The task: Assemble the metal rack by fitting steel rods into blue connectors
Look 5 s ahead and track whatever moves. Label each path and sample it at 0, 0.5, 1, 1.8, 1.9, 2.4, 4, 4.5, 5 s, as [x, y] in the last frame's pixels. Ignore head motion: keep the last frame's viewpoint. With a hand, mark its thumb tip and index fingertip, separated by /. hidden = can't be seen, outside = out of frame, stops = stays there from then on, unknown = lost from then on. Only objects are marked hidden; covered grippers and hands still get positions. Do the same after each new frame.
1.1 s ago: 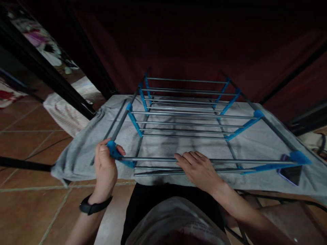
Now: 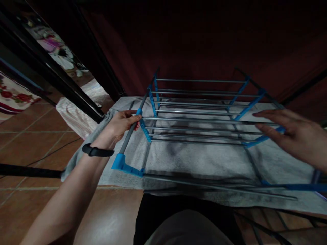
steel rod: [217, 188] [217, 188] [218, 213] [214, 208] [216, 211] [204, 191] [117, 118] hidden hidden
steel rod: [215, 196] [215, 196] [215, 196] [207, 212] [207, 219] [240, 220] [109, 127] hidden hidden
left hand: [145, 117]/[142, 115] [140, 116]/[141, 121] [115, 126]/[116, 123] [162, 208]/[171, 197] [161, 210]/[170, 202] [162, 184]/[171, 174] [107, 150]/[106, 154] unknown
right hand: [264, 127]/[254, 116] [272, 132]/[268, 122] [206, 205]/[197, 191] [202, 209]/[198, 200] [204, 211]/[199, 203] [207, 193]/[200, 184] [197, 178]/[185, 174] [206, 180]/[202, 173] [204, 183]/[196, 177]

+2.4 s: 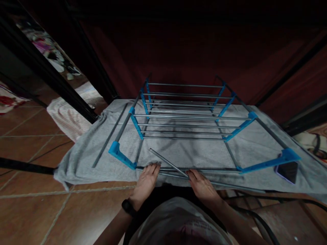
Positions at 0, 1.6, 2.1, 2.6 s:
steel rod: [188, 177] [110, 117] hidden hidden
steel rod: [204, 182] [106, 120] hidden hidden
left hand: [152, 175]/[160, 166] [101, 145]/[100, 150] unknown
right hand: [191, 179]/[186, 173] [181, 164]/[172, 162] [192, 170]/[188, 164] [190, 172]/[183, 169]

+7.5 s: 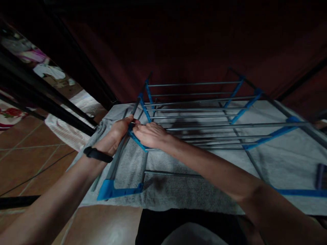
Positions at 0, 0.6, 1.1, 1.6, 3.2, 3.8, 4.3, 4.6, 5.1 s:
metal rack with blue connectors: [194, 129] [197, 123] [218, 131] [212, 126] [194, 131] [193, 128] [197, 130] stops
right hand: [140, 131]/[136, 132] [151, 131]/[144, 127] outside [304, 116]/[289, 120] unknown

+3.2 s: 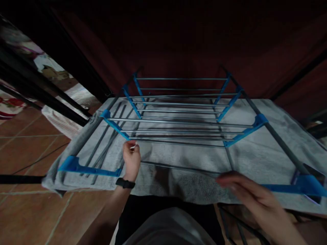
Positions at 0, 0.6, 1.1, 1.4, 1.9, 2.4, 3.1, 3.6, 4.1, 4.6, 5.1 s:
left hand: [138, 145]/[136, 143] [125, 130]/[123, 128] [125, 131]/[126, 131] [125, 130]/[126, 132] [125, 130]/[127, 132] [126, 132]/[127, 133] [135, 145]/[131, 139] [134, 141]/[134, 141] stops

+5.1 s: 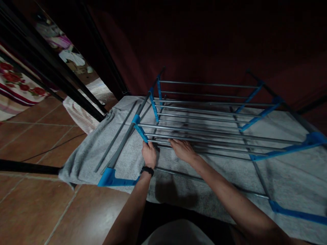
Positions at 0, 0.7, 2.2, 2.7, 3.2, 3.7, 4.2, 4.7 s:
left hand: [149, 142]/[150, 143] [146, 135]/[145, 132] [152, 148]/[151, 143] [187, 159]/[191, 154] [201, 154]/[207, 152] [201, 154]/[206, 151] [201, 154]/[208, 151] [245, 162]/[252, 161]
right hand: [171, 147]/[167, 142] [167, 139]/[165, 137] [189, 158]/[182, 150] [255, 164]/[257, 160] [248, 158]/[249, 158] [251, 165]/[248, 160] [247, 161]/[247, 156] [247, 161]/[248, 155]

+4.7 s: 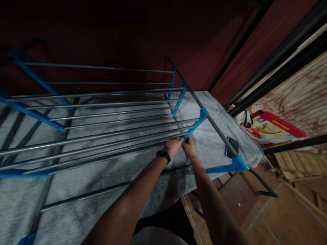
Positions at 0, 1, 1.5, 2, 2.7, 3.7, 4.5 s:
metal rack with blue connectors: [130, 126] [130, 126] [131, 126] [128, 127] [123, 128] [120, 129] [125, 131]
left hand: [181, 143]/[185, 140] [180, 142]/[183, 139] [180, 142]/[183, 138] [167, 157]/[175, 147] [173, 126]/[174, 125] [175, 128]/[175, 128] [176, 126]/[175, 126]
right hand: [182, 141]/[183, 136] [184, 141]/[182, 138] [183, 142]/[181, 138] [185, 141]/[189, 132] [197, 124]/[196, 117] [203, 156]/[204, 139] [203, 114]/[199, 113]

